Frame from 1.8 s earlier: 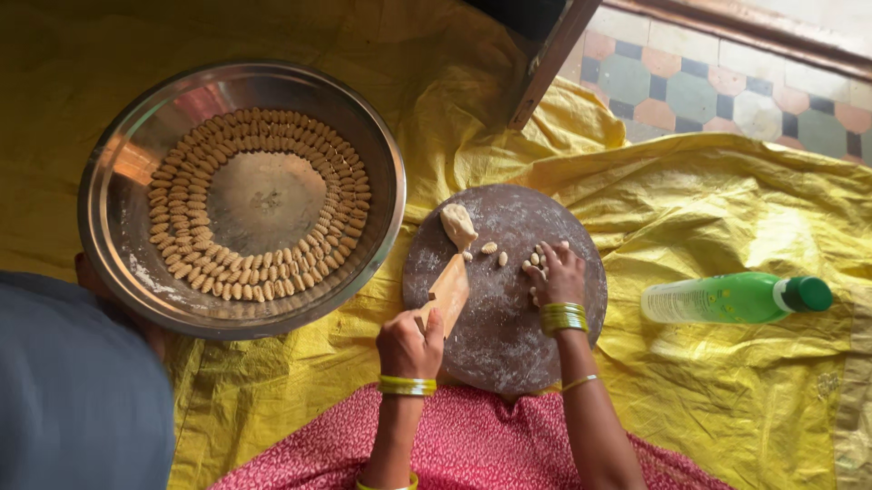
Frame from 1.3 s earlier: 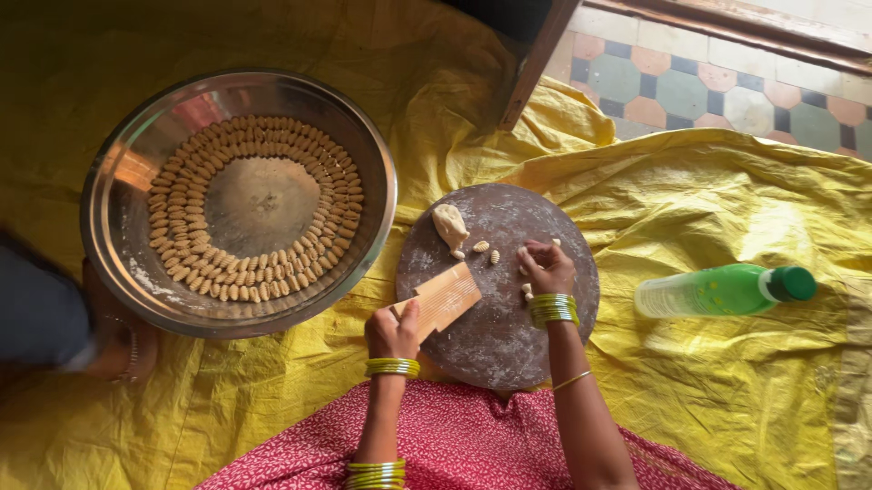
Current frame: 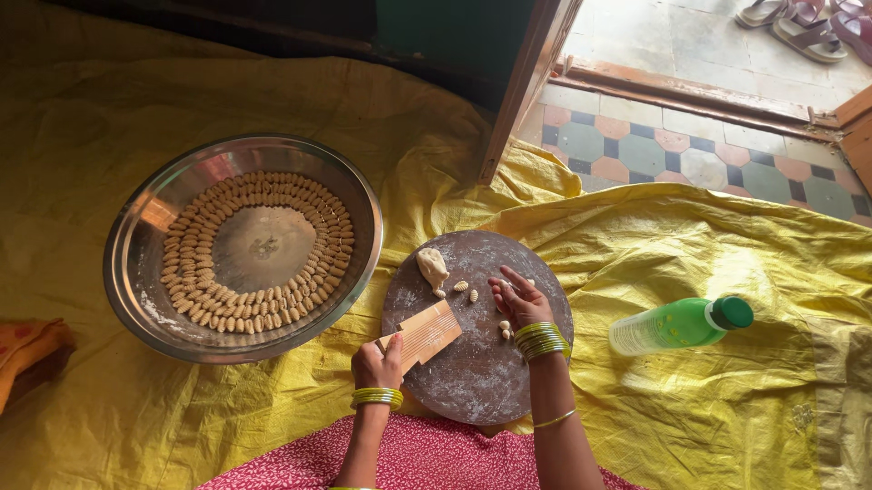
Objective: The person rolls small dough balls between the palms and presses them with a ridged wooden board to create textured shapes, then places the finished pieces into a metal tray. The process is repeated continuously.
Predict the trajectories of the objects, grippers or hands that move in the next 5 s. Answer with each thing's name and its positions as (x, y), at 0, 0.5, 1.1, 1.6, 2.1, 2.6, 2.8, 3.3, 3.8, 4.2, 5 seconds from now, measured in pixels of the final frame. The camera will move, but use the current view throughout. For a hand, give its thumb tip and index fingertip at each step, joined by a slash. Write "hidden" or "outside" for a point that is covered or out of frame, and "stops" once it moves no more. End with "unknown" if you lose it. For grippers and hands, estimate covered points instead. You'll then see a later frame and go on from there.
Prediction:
small dough ball: (507, 284) (509, 285) (510, 285) (512, 282) (523, 273) (520, 277) (520, 278) stops
right hand: (505, 285)/(501, 268) (510, 287)/(504, 279) (513, 286)/(512, 272) (517, 286)/(516, 276) (528, 279)/(528, 271) (525, 281)/(525, 274) (525, 282)/(525, 275) (522, 285)/(522, 279) stops

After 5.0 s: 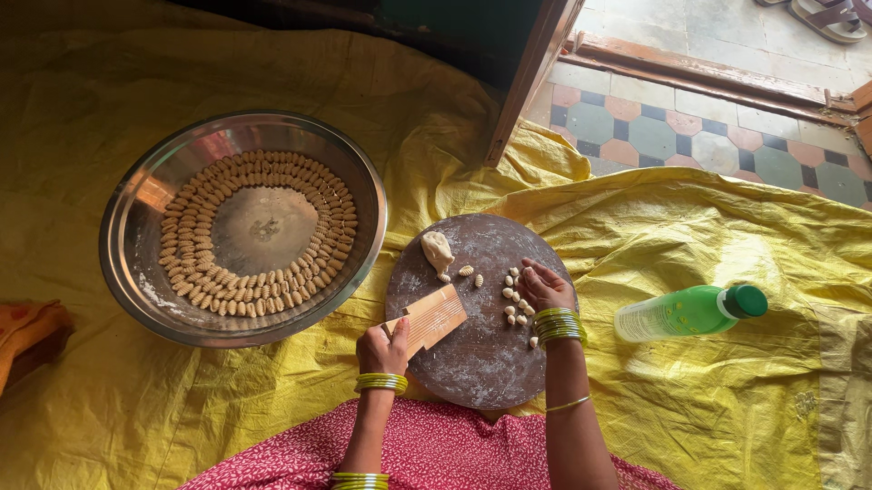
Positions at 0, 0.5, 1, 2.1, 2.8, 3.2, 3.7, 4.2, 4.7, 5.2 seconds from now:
small dough ball: (525, 269) (529, 268) (528, 273) (466, 302) (442, 321) (432, 332) (425, 330) (424, 334) (424, 330) (431, 330)
left hand: (405, 316)/(404, 333) (405, 317)/(405, 337) (404, 318)/(405, 338) (402, 316)/(399, 334) (404, 320)/(406, 348) stops
right hand: (529, 270)/(526, 263) (534, 270)/(528, 264) (530, 272)/(526, 267) (460, 303)/(458, 291) (437, 320)/(446, 314) (432, 324)/(430, 316) (426, 328)/(428, 318) (421, 331)/(439, 323) (424, 325)/(446, 327) (432, 321)/(452, 331)

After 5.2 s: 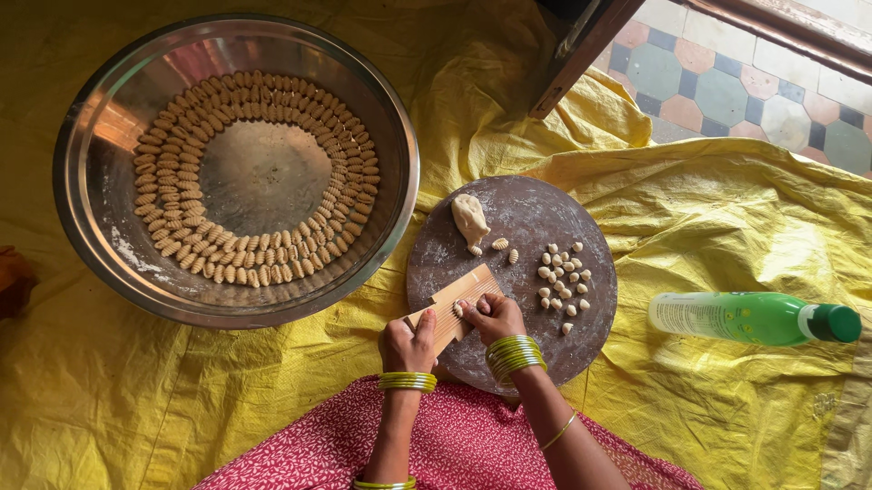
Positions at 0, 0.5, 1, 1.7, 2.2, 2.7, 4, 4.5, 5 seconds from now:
small dough ball: (458, 309) (465, 303) (468, 304) (468, 299) (473, 294) (517, 264) stops
right hand: (460, 302)/(483, 315) (467, 300)/(472, 307) (468, 301)/(475, 305) (482, 282)/(481, 286) (469, 295)/(494, 289) (555, 267)/(557, 261) (553, 261)/(542, 249) (557, 267)/(551, 247) (559, 263)/(557, 240)

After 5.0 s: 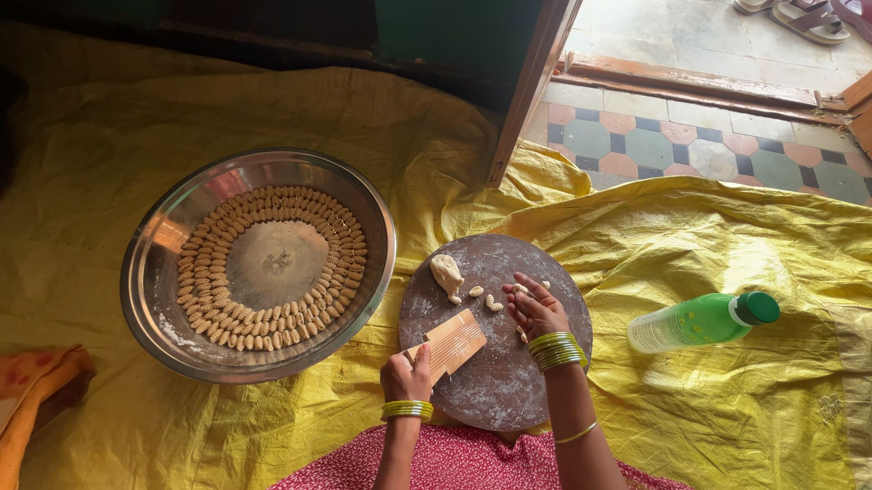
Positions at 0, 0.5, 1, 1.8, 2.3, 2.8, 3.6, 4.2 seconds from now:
right hand: (520, 293)/(517, 275) (521, 292)/(519, 277) (530, 286)/(530, 278) (524, 291)/(525, 279) (527, 291)/(525, 274) (534, 282)/(524, 274) (530, 292)/(522, 279) (526, 291)/(521, 282)

